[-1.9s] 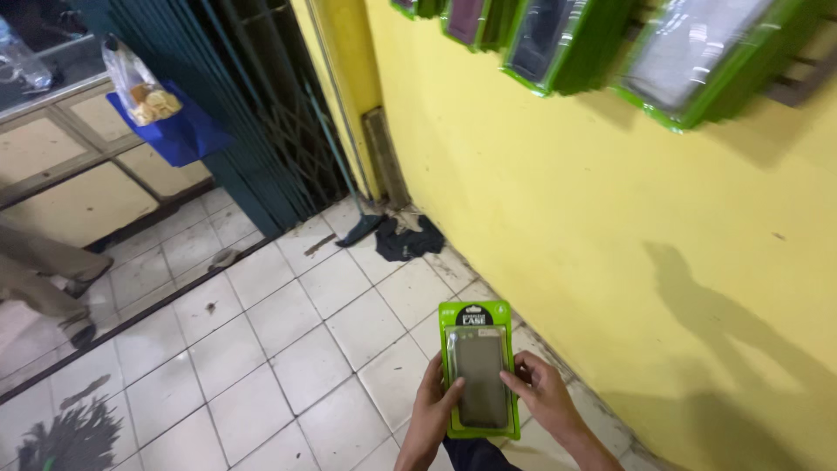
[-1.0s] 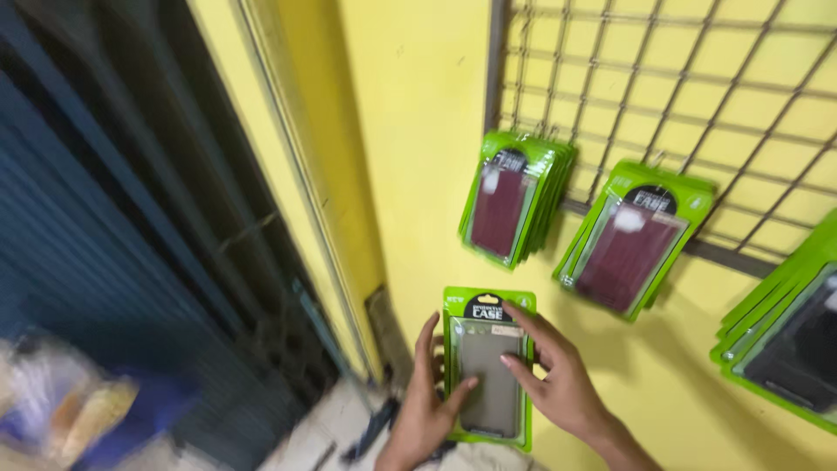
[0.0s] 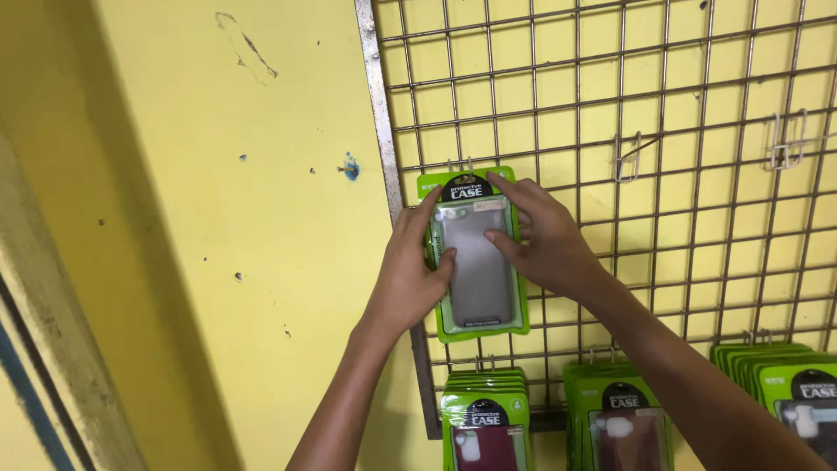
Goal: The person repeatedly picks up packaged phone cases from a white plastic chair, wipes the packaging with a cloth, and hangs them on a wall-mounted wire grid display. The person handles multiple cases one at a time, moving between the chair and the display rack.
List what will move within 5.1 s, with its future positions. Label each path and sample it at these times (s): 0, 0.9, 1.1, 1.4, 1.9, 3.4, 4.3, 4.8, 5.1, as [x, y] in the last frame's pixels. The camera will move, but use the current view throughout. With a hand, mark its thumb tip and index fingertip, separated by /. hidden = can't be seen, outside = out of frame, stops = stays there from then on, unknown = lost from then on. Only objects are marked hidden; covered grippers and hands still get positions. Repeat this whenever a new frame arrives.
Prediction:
gray phone case in green packaging: [476, 258] [507, 252] hidden hidden hidden hidden hidden hidden hidden
left hand: [455, 253]/[441, 181] outside outside outside outside outside unknown
right hand: [489, 238]/[486, 176] outside outside unknown

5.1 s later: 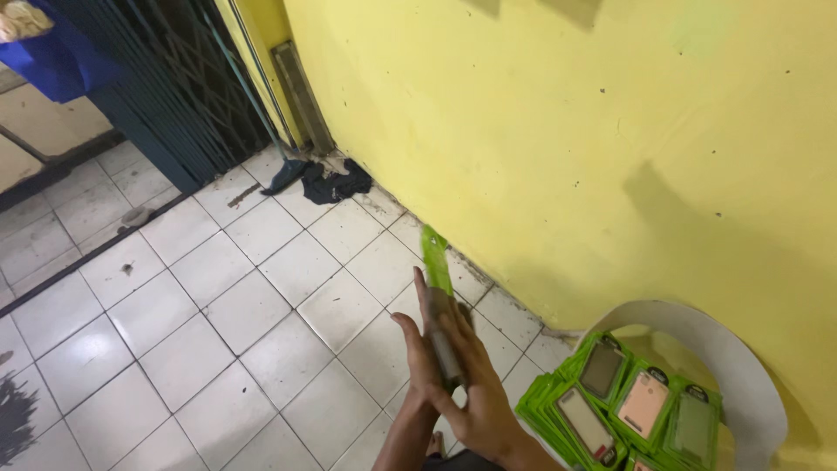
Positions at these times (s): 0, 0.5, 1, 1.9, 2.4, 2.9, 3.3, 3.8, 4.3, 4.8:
black and white Nike case in green packaging: [439, 294] [432, 332] [452, 380] [396, 350] [476, 351] [542, 370] [518, 417] [433, 458] [225, 332] [109, 160]
gray-brown wiping cloth: [445, 338] [494, 395] [410, 329] [480, 323] [564, 391] [586, 382] [617, 421] hidden hidden hidden
left hand: [392, 317]/[428, 284] [409, 323]/[401, 302] [394, 360]/[424, 330] [353, 346]/[386, 326] [439, 339]/[464, 337] [502, 357]/[524, 355] [467, 401]/[494, 389] [386, 435]/[415, 420] [220, 302]/[228, 301] [132, 166]/[131, 169]
right hand: [440, 382]/[447, 326] [485, 364]/[477, 347] [414, 377]/[388, 330] [478, 354]/[468, 320] [569, 393]/[572, 387] [608, 379]/[605, 378] [621, 403]/[634, 386] [447, 401]/[440, 403] [273, 283]/[265, 283] [157, 164]/[155, 162]

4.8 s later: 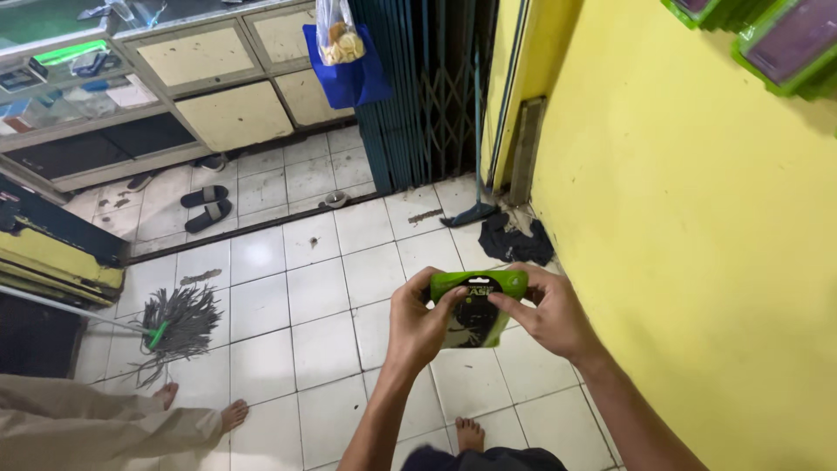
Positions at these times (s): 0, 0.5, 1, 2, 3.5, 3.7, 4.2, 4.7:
black and white Nike case in green packaging: [473, 309] [468, 159] outside outside hidden hidden hidden hidden
left hand: [464, 288]/[458, 288] [455, 145]/[453, 136] outside outside outside outside outside outside
right hand: [493, 300]/[488, 293] [491, 143]/[492, 141] outside outside outside outside outside outside

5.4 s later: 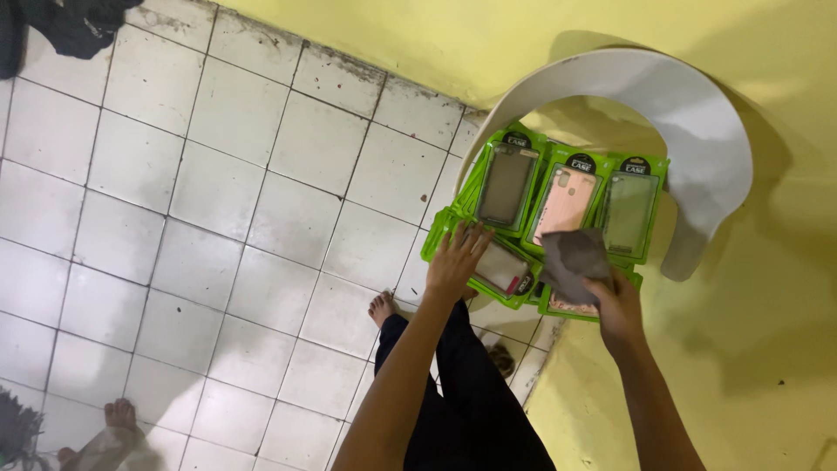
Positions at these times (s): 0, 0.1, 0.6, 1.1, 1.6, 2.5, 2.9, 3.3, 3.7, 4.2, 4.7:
clear red-trimmed case in green packaging: [494, 266] [496, 265] [495, 263] [425, 364] outside outside outside outside outside outside [423, 353]
gray-brown wiping cloth: [575, 264] [576, 279] [594, 295] [425, 429] outside outside outside outside outside outside [500, 288]
left hand: [472, 293]/[491, 227] [470, 295]/[493, 228] [473, 287]/[485, 240] [390, 434]/[430, 393] outside/[360, 465] outside outside outside outside outside/[333, 416] [379, 352]/[382, 323]
right hand: [588, 281]/[590, 265] [600, 293]/[598, 278] [615, 319]/[624, 301] [419, 469]/[432, 444] outside outside outside outside outside outside [491, 265]/[494, 251]

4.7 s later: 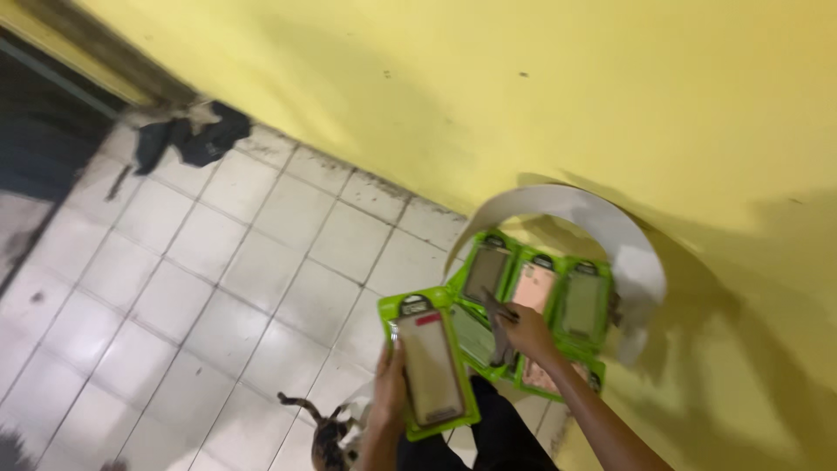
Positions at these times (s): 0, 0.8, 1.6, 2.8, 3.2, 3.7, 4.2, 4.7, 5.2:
clear red-trimmed case in green packaging: [429, 364] [409, 417] [39, 467] outside outside outside outside outside hidden
gray-brown wiping cloth: [498, 327] [536, 385] stops
left hand: [399, 340]/[405, 328] [367, 422]/[372, 397] outside outside outside unknown
right hand: [496, 315]/[501, 308] [483, 352]/[476, 352] [26, 447]/[21, 439] outside outside unknown

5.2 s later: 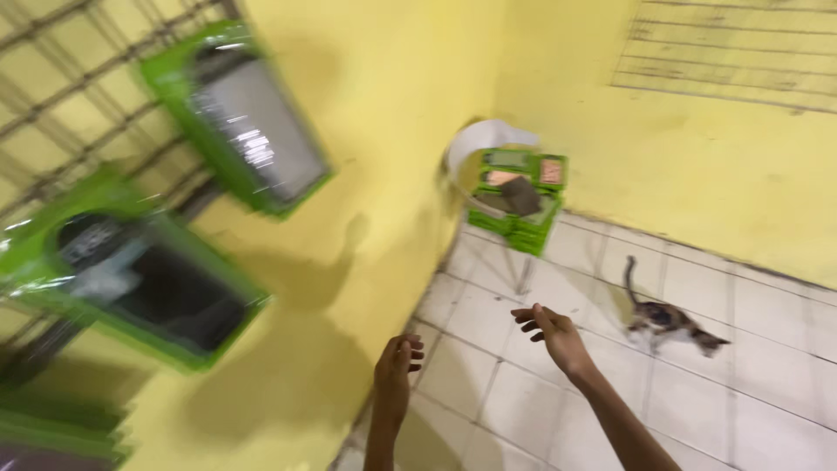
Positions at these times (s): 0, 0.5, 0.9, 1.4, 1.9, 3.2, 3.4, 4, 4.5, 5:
peach phone case in green packaging: [501, 178] [501, 178] [501, 178] [501, 178] [501, 178] [504, 133] [503, 120] [443, 110] [481, 109] [461, 144]
gray-brown wiping cloth: [521, 196] [521, 196] [521, 196] [498, 177] [483, 184] [471, 106] [472, 89] [483, 134] [463, 85] [473, 126]
left hand: [404, 342]/[419, 341] [455, 232]/[465, 236] [471, 161]/[478, 166] [486, 161]/[480, 163] [470, 172]/[467, 173] [494, 105]/[475, 110] [485, 99]/[481, 94] [452, 82]/[432, 97] [475, 80]/[462, 76] [461, 124]/[451, 128]
right hand: [538, 307]/[516, 318] [569, 220]/[554, 229] [538, 157]/[534, 165] [501, 152]/[493, 141] [483, 155]/[481, 153] [501, 85]/[488, 74] [494, 67]/[470, 41] [501, 99]/[482, 107] [493, 47]/[465, 47] [505, 81]/[476, 90]

